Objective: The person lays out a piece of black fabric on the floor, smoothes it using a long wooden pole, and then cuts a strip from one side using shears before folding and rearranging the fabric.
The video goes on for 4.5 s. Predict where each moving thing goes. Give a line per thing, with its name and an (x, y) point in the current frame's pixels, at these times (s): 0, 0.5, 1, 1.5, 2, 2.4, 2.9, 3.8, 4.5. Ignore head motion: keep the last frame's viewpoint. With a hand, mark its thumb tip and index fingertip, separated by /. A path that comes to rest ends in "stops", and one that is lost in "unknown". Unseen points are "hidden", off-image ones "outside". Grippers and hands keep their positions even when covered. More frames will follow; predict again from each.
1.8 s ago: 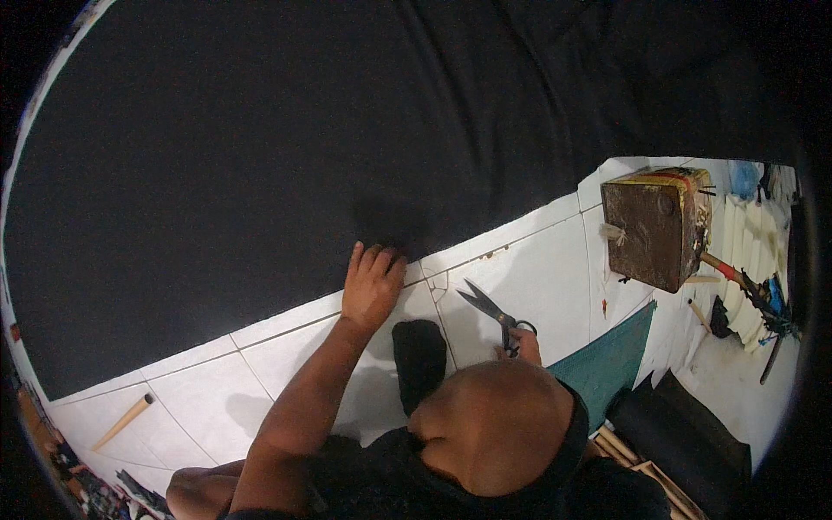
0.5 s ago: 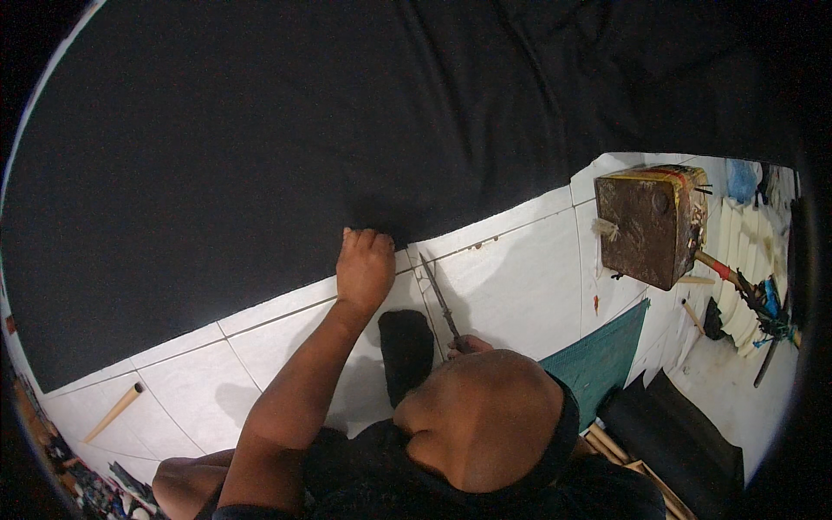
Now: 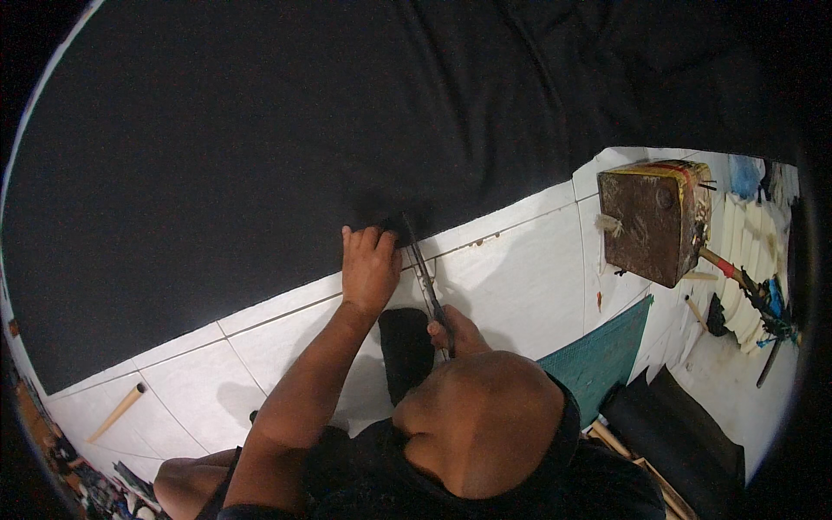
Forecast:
black-handled shears: (428, 286) (433, 284) (432, 288) (435, 298) (424, 268) (423, 265) (416, 247) (409, 214) (397, 182)
long black fabric: (442, 110) (457, 108) (453, 102) (453, 100) (449, 94) (445, 95) (444, 66) stops
left hand: (398, 250)/(397, 235) (403, 249)/(404, 239) (403, 251)/(405, 241) (399, 253)/(402, 242) (400, 252)/(402, 242) (400, 263)/(401, 241) (407, 283)/(401, 245) (411, 280)/(403, 242) (413, 291)/(402, 246)
right hand: (411, 453)/(428, 445) (423, 427)/(438, 420) (431, 329)/(437, 334) (433, 333)/(440, 335) (422, 313)/(432, 315) (422, 305)/(433, 308) (412, 282)/(424, 291) (405, 245)/(413, 260) (392, 211)/(405, 235)

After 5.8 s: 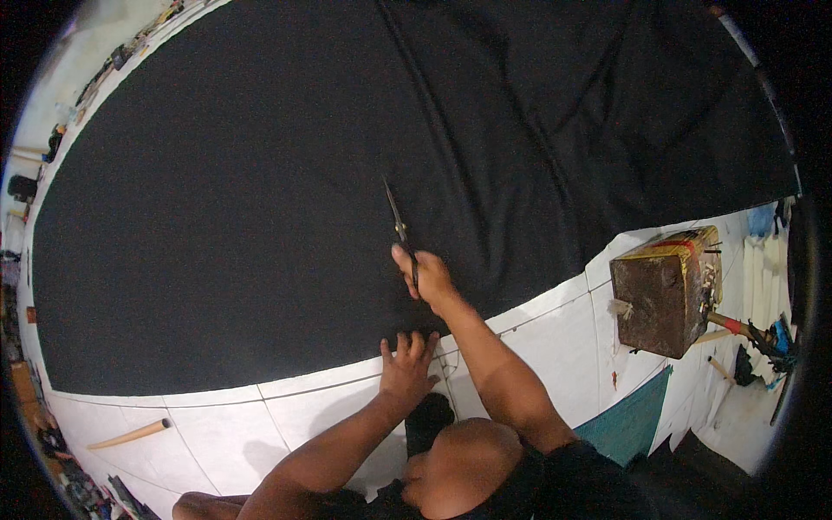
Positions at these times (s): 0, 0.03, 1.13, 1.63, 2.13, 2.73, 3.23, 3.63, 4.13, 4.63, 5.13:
black-handled shears: (400, 230) (399, 223) (370, 146) (366, 112) (356, 87) (354, 90) (357, 98) (357, 93) (357, 93) (350, 80) (340, 48)
left hand: (437, 380)/(434, 335) (437, 380)/(435, 335) (434, 385)/(434, 344) (438, 393)/(436, 352) (438, 395)/(430, 354) (375, 163)/(345, 135) (380, 180)/(351, 154) (384, 185)/(354, 164) (387, 191)/(354, 169) (388, 203)/(357, 180) unknown
right hand: (396, 248)/(409, 277) (394, 240)/(407, 270) (360, 158)/(374, 184) (350, 120)/(364, 146) (343, 92)/(355, 120) (345, 99)/(354, 123) (351, 109)/(359, 132) (348, 102)/(357, 124) (350, 104)/(362, 122) (343, 89)/(356, 107) (333, 55)/(344, 72)

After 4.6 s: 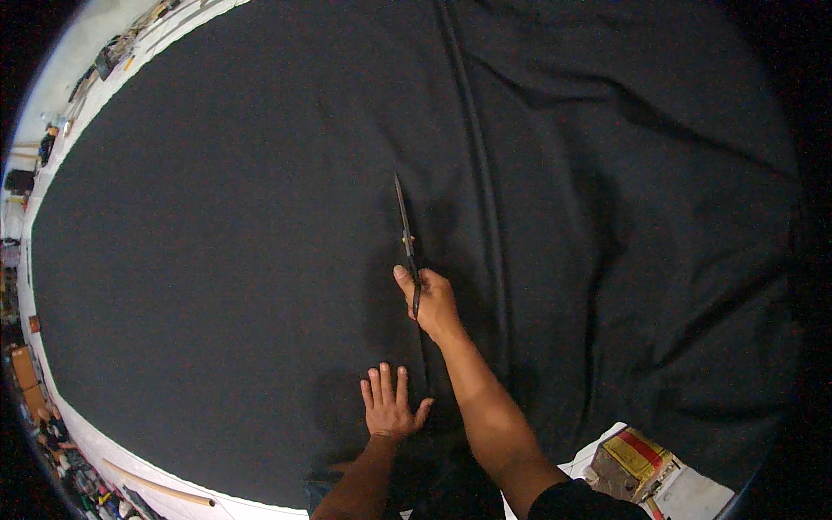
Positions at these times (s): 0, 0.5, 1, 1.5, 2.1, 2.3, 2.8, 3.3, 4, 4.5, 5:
black-handled shears: (408, 240) (403, 200) (426, 288) (392, 265) (382, 96) (387, 98) (377, 19) outside outside outside outside
right hand: (399, 267)/(412, 293) (387, 197)/(402, 228) (385, 189)/(399, 217) (380, 191)/(395, 216) (390, 189)/(396, 225) (395, 192)/(401, 225) (388, 143)/(395, 179) (383, 107)/(395, 139) (375, 59)/(386, 89) (371, 34)/(384, 56) (368, 6)/(379, 27)

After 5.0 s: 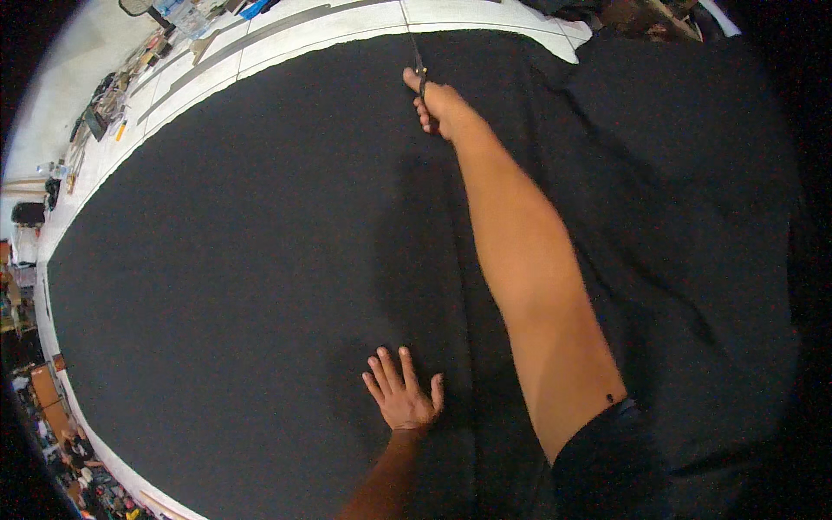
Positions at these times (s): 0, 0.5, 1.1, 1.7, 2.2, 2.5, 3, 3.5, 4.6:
black-handled shears: (420, 70) (435, 53) (538, 474) (556, 515) outside outside outside outside hidden
long black fabric: (618, 266) (618, 266) (618, 266) (618, 266) (618, 266) (618, 266) (618, 266) (720, 380) hidden
left hand: (437, 374)/(402, 348) (442, 376)/(406, 349) (445, 354)/(409, 327) (440, 445)/(429, 426) outside outside outside outside unknown
right hand: (402, 70)/(417, 99) (422, 59)/(425, 87) (525, 473)/(550, 461) (524, 439)/(552, 429) (540, 515)/(553, 503) outside/(518, 513) outside/(512, 516) (645, 476)/(640, 467) unknown

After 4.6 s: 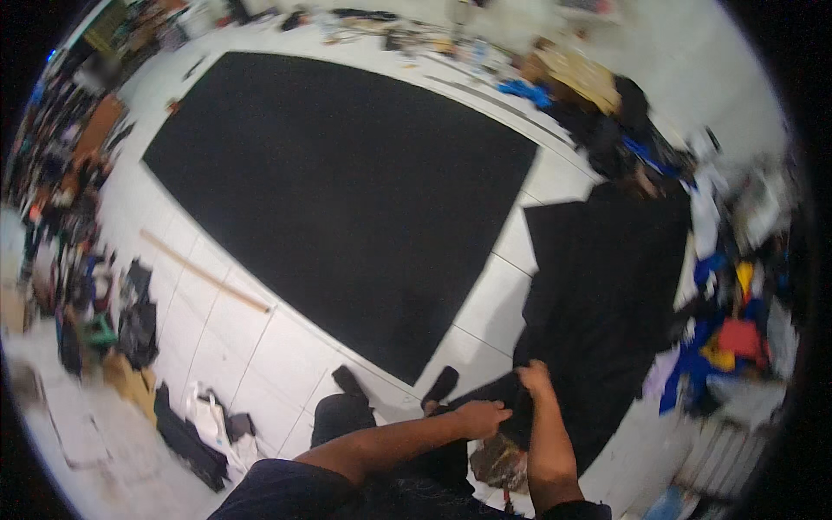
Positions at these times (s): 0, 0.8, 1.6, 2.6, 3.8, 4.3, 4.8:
long black fabric: (605, 292) (477, 250) (196, 121) (89, 113) (113, 66) (118, 64) (165, 114)
left hand: (495, 427)/(507, 410) (168, 365)/(172, 369) (127, 321)/(131, 324) (87, 199)/(89, 200) (124, 90)/(127, 90) (131, 77)/(132, 79) (179, 102)/(181, 96)
right hand: (520, 367)/(530, 362) (624, 55)/(629, 83) outside (116, 79)/(122, 73) (110, 73)/(112, 73) (104, 63)/(103, 62) (141, 148)/(138, 151)

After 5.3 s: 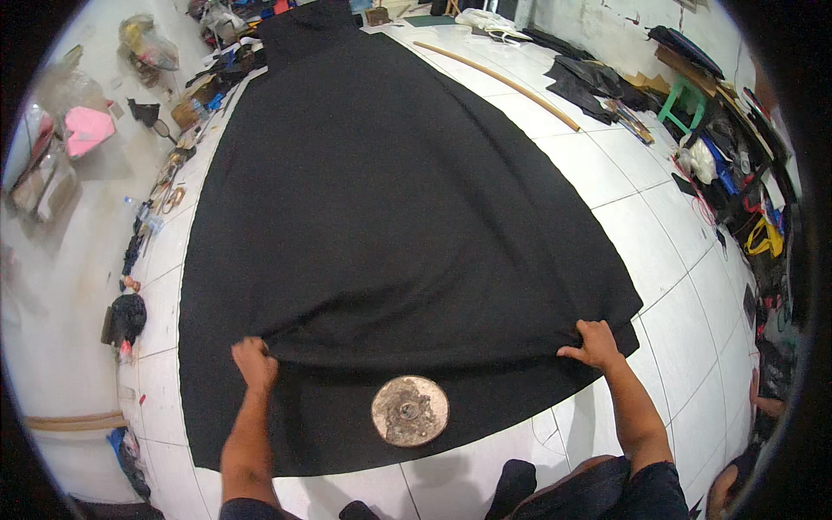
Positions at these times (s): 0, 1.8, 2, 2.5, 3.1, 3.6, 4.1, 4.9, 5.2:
long black fabric: (390, 208) (358, 256) (357, 264) (337, 252) (314, 251) (351, 292) (315, 278) (357, 279) (362, 286)
round cement-filled can weight: (410, 409) (410, 409) (410, 409) (410, 409) (410, 409) (410, 409) (410, 409) (406, 407) (414, 428)
left hand: (260, 352)/(261, 344) (191, 443)/(185, 429) (198, 449)/(193, 440) (198, 451)/(191, 448) (138, 379)/(133, 372) (173, 447)/(169, 440) (181, 449)/(179, 454) (286, 426)/(300, 433) (294, 424)/(304, 431)
right hand: (565, 343)/(582, 335) (627, 321)/(621, 308) (616, 333)/(611, 321) (609, 339)/(605, 324) (640, 220)/(641, 214) (628, 320)/(626, 312) (610, 338)/(607, 330) (414, 424)/(413, 390) (423, 445)/(426, 429)

